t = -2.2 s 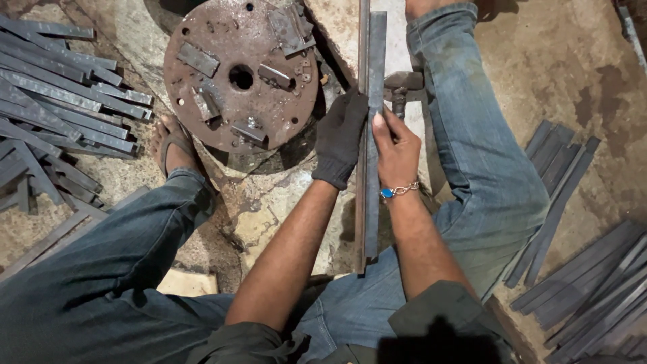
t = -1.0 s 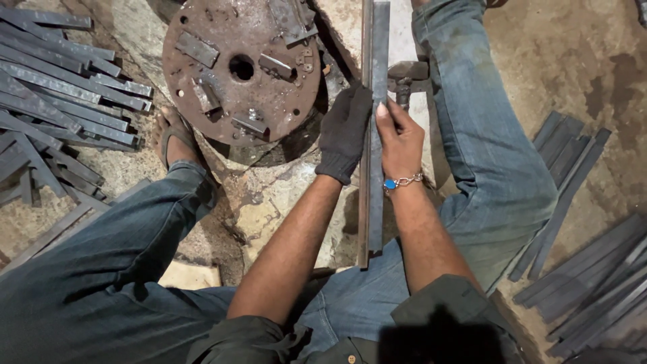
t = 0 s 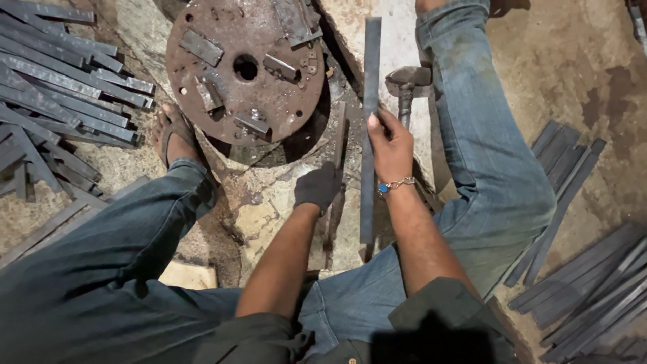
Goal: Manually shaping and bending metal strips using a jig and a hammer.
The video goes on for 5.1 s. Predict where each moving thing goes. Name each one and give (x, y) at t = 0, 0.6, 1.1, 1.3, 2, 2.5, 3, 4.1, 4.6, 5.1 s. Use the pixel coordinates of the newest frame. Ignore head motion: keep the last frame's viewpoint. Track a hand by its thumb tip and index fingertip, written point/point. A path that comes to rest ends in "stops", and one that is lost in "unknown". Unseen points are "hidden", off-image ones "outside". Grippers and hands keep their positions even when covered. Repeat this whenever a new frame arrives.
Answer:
flat grey metal strip: (370, 129) (370, 170) (287, 70) (282, 67) (281, 67) (276, 67) (285, 64) (279, 51) (280, 45) (281, 46)
metal-handled hammer: (404, 117) (404, 117) (404, 117) (404, 117) (393, 121) (305, 134) (271, 152) (270, 137) stops
left hand: (341, 172)/(330, 174) (298, 118)/(300, 105) (251, 129)/(249, 130) (253, 124)/(251, 129) (243, 135)/(245, 135) (239, 137)/(240, 138) (243, 134)/(244, 134) (234, 133)/(223, 123) (238, 133)/(231, 128) (241, 131)/(235, 130)
right hand: (370, 119)/(375, 111) (351, 135)/(335, 133) (362, 131)/(356, 125) (359, 131)/(354, 125) (385, 145)/(404, 136) (314, 157)/(330, 157) (286, 167)/(300, 162) (288, 160)/(305, 153) (291, 164)/(308, 156) (296, 166)/(311, 159)

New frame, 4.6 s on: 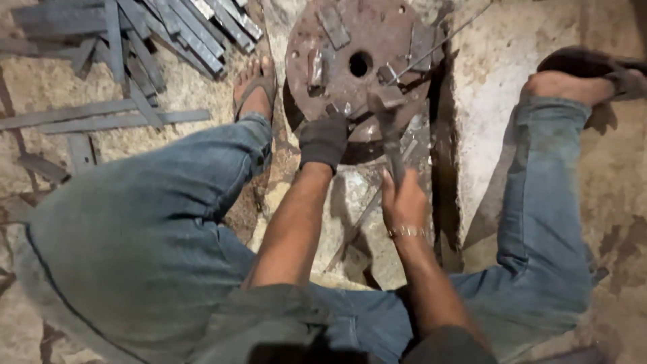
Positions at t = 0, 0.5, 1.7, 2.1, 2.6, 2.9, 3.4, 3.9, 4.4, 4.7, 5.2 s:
flat grey metal strip: (420, 61) (418, 61) (412, 75) (492, 133) (544, 182) (475, 192) (454, 205) (463, 196) (463, 189) (468, 183) (470, 179)
long rusty straight bar: (371, 206) (371, 206) (371, 206) (371, 206) (366, 202) (363, 200) (361, 217) (413, 160) (418, 161) (423, 163) (427, 159)
metal-handled hammer: (392, 147) (395, 148) (487, 177) (540, 182) stops
left hand: (337, 121)/(331, 114) (339, 120)/(333, 116) (394, 144)/(385, 162) (530, 180)/(540, 198) (507, 140)/(504, 144) (410, 182)/(390, 177) (403, 214)/(392, 203) (473, 152)/(464, 142) (477, 152)/(469, 147) (480, 154)/(472, 149) (480, 153)/(476, 149)
right hand: (385, 174)/(400, 173) (386, 177)/(400, 176) (460, 186)/(483, 187) (447, 159)/(475, 151) (526, 177)/(511, 177) (485, 183)/(479, 180) (463, 193)/(467, 180) (472, 186)/(477, 174) (472, 180)/(478, 168) (476, 174)/(484, 164) (478, 172)/(485, 161)

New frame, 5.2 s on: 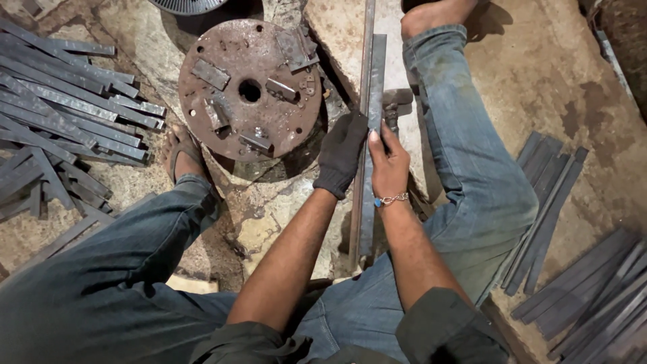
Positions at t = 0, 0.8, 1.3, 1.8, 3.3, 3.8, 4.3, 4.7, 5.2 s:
flat grey metal strip: (372, 145) (385, 146) (373, 147) (374, 142) (372, 138) (375, 134) (373, 136) (373, 140) (374, 130)
long rusty straight bar: (362, 133) (356, 132) (361, 132) (362, 132) (364, 126) (365, 123) (365, 132) (362, 135) (336, 163)
left hand: (361, 119)/(364, 114) (354, 113)/(354, 109) (360, 116)/(363, 114) (361, 116)/(364, 111) (364, 118)/(364, 110) (366, 114)/(363, 105) (367, 113)/(364, 107) (363, 110)/(364, 105) (344, 157)/(338, 150)
right hand: (372, 136)/(378, 121) (389, 134)/(391, 123) (374, 134)/(381, 121) (374, 131)/(381, 117) (368, 136)/(372, 124) (374, 135)/(379, 120) (375, 132)/(377, 119) (372, 129)/(373, 120) (373, 137)/(378, 123)

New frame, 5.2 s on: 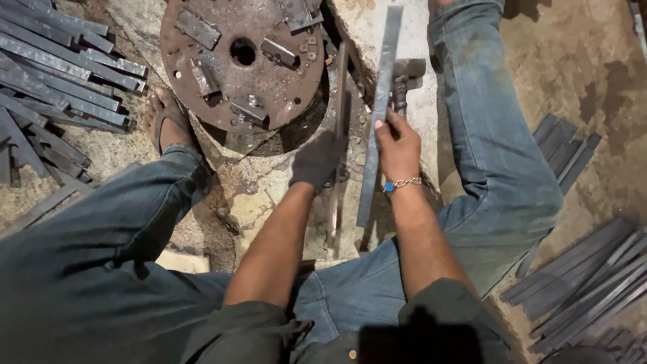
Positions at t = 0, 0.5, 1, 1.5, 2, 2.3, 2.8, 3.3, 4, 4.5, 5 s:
flat grey metal strip: (379, 116) (360, 113) (390, 118) (369, 100) (377, 102) (375, 103) (373, 107) (373, 114) (383, 86) (388, 95) (380, 101)
long rusty straight bar: (338, 149) (345, 185) stops
metal-handled hammer: (400, 107) (400, 107) (400, 107) (409, 130) (445, 72) (467, 84) (415, 89) (457, 64) (415, 137) (405, 139) (413, 130)
left hand: (345, 143)/(338, 136) (347, 131)/(336, 114) (346, 149)/(326, 141) (361, 122)/(367, 141) (369, 146)/(372, 150) (367, 147)/(372, 152) (365, 151)/(368, 159) (365, 159)/(365, 165) (373, 111)/(386, 123) (380, 103)/(398, 121) (376, 129)/(390, 145)
right hand: (378, 124)/(383, 110) (375, 124)/(362, 104) (374, 133)/(364, 124) (399, 147)/(419, 141) (421, 101)/(432, 106) (445, 114)/(435, 130) (402, 112)/(415, 120) (428, 90)/(439, 95) (401, 143)/(400, 158) (392, 147)/(393, 156) (400, 146)/(415, 148)

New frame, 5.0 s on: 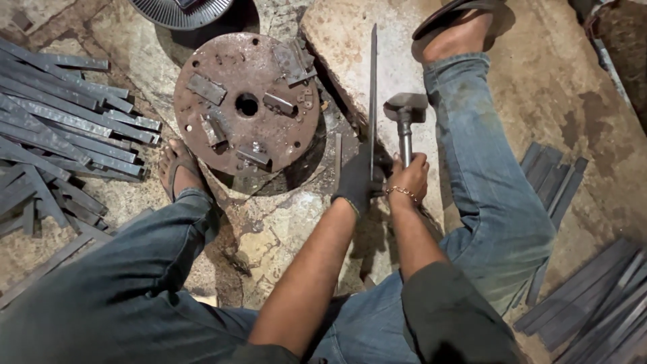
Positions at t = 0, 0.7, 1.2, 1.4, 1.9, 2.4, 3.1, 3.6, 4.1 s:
flat grey metal strip: (372, 116) (391, 157) (393, 144) (393, 139) (379, 133) (372, 119) (369, 119) (380, 121) (375, 121)
long rusty straight bar: (338, 212) (341, 213) (356, 187) (363, 153) (365, 123) (348, 129) (345, 130) (343, 128) (354, 124)
metal-handled hammer: (405, 144) (398, 125) stops
left hand: (371, 144)/(386, 158) (352, 207)/(337, 211) (359, 184)/(352, 180) (366, 143)/(363, 139) (374, 129)/(368, 118) (365, 114)/(359, 104) (363, 109)/(362, 102) (355, 104)/(355, 97) (363, 104)/(363, 97)
right hand: (398, 157)/(414, 157) (391, 141)/(385, 138) (393, 152)/(389, 145) (389, 144)/(387, 141) (376, 142)/(384, 134) (376, 129)/(379, 125) (368, 129)/(375, 120) (381, 120)/(382, 130) (377, 117)/(377, 131)

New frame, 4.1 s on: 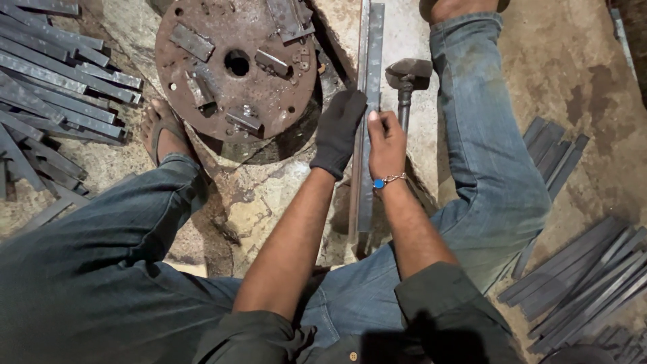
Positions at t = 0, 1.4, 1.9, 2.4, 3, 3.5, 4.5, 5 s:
flat grey metal strip: (371, 117) (378, 115) (364, 117) (365, 114) (366, 112) (366, 113) (365, 121) (355, 127)
long rusty straight bar: (359, 116) (354, 115) (352, 115) (354, 118) (355, 115) (354, 117) (344, 123) (342, 123)
left hand: (361, 99)/(360, 92) (353, 99)/(351, 92) (351, 100)/(351, 95) (353, 100)/(352, 94) (352, 99)/(354, 96) (348, 100)/(350, 99) (341, 111)/(341, 113) (339, 107)/(339, 106)
right hand: (373, 114)/(372, 128) (376, 119)/(380, 109) (362, 123)/(369, 110) (364, 121)/(370, 106) (364, 120)/(370, 106) (364, 120)/(370, 106) (365, 123)/(369, 109) (354, 128)/(357, 116)

